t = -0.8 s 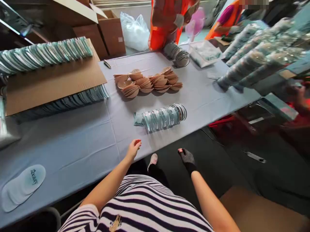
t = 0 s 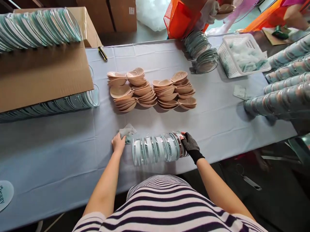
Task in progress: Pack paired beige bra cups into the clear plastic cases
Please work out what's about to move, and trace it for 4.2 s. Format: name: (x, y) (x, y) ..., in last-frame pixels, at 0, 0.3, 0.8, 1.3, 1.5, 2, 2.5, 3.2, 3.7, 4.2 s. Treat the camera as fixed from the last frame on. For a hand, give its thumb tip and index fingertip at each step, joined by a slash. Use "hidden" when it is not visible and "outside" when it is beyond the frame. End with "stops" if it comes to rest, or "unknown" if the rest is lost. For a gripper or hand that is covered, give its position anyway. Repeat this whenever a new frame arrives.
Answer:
small stack of beige bra cups: hidden (178, 104) (174, 108) (175, 115) (173, 122) (158, 114) stops
pair of beige bra cups: hidden hidden hidden hidden hidden hidden (163, 122) (160, 180) (141, 202) (145, 207)
left hand: (125, 135)/(122, 132) (124, 133)/(124, 129) (151, 114)/(149, 115) (165, 109)/(161, 109) (158, 119)/(157, 115) (153, 119)/(152, 108) (167, 120)/(168, 122) (153, 174)/(153, 176) (140, 187)/(141, 193) (145, 197)/(142, 202)
right hand: (182, 135)/(181, 133) (183, 109)/(182, 109) (174, 112)/(170, 110) (186, 116)/(189, 110) (188, 118)/(187, 114) (175, 108)/(172, 107) (172, 119)/(166, 109) (156, 165)/(156, 167) (141, 178)/(142, 181) (146, 195)/(146, 192)

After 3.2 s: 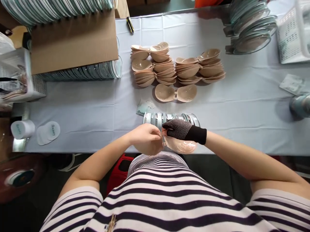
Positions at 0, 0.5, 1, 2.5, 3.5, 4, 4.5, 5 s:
pair of beige bra cups: (165, 143) (145, 155) (148, 157) (136, 145) (132, 124) (127, 127) (131, 119) (152, 126)
small printed sachet: hidden hidden hidden hidden (143, 106) (125, 98) (139, 117) (153, 122)
left hand: (160, 136)/(159, 139) (147, 145)/(146, 150) (150, 149)/(146, 153) (145, 131)/(146, 138) (127, 117)/(133, 118) (122, 125)/(125, 123) (120, 118)/(131, 113) (142, 117)/(156, 115)
right hand: (164, 131)/(163, 133) (149, 137)/(149, 140) (150, 147)/(151, 148) (139, 130)/(137, 124) (146, 109)/(147, 102) (123, 100)/(128, 102) (137, 128)/(140, 129) (153, 136)/(156, 129)

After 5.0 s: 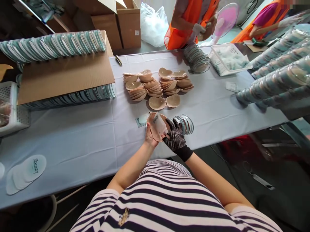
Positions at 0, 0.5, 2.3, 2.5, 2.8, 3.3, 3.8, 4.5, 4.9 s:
pair of beige bra cups: (158, 126) (161, 125) (193, 114) (193, 119) (195, 128) (191, 132) (187, 136) (184, 133) hidden
small printed sachet: (158, 123) (156, 121) (191, 113) hidden hidden hidden hidden hidden hidden
row of clear plastic cases: (177, 126) (177, 126) (177, 126) (174, 130) (175, 129) (176, 129) (177, 131) stops
left hand: (148, 121)/(158, 118) (158, 121)/(160, 120) (185, 133)/(187, 125) (183, 132)/(184, 127) (183, 131)/(180, 128) (184, 129)/(181, 128) (182, 131)/(181, 130) (182, 135)/(181, 133) (182, 136)/(183, 133)
right hand: (161, 134)/(161, 128) (167, 125)/(169, 113) (197, 117)/(194, 118) unknown

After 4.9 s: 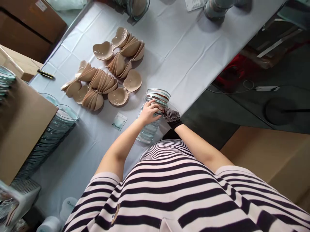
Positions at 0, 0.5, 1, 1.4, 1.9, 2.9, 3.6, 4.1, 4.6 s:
pair of beige bra cups: hidden hidden hidden (126, 89) (122, 87) (140, 131) (139, 136) (138, 149) (138, 134)
row of clear plastic cases: (153, 116) (153, 115) (149, 116) (146, 113) stops
left hand: (160, 115)/(160, 112) (161, 114)/(161, 112) (146, 107)/(148, 105) (129, 93)/(127, 88) (124, 92)/(126, 93) (136, 130)/(141, 130) (140, 133)/(145, 133) (136, 122)/(142, 119) (122, 127)/(137, 127)

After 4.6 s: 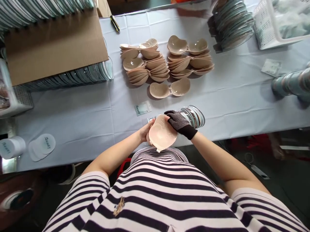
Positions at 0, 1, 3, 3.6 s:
pair of beige bra cups: (162, 133) (144, 113) (196, 115) (178, 138)
small printed sachet: (142, 108) (144, 109) (194, 116) hidden
left hand: (156, 118)/(165, 126) (133, 106)/(144, 105) (188, 120)/(189, 112) (172, 130)/(173, 130)
right hand: (165, 116)/(162, 117) (145, 107)/(144, 103) (204, 121)/(202, 119) (179, 146)/(180, 138)

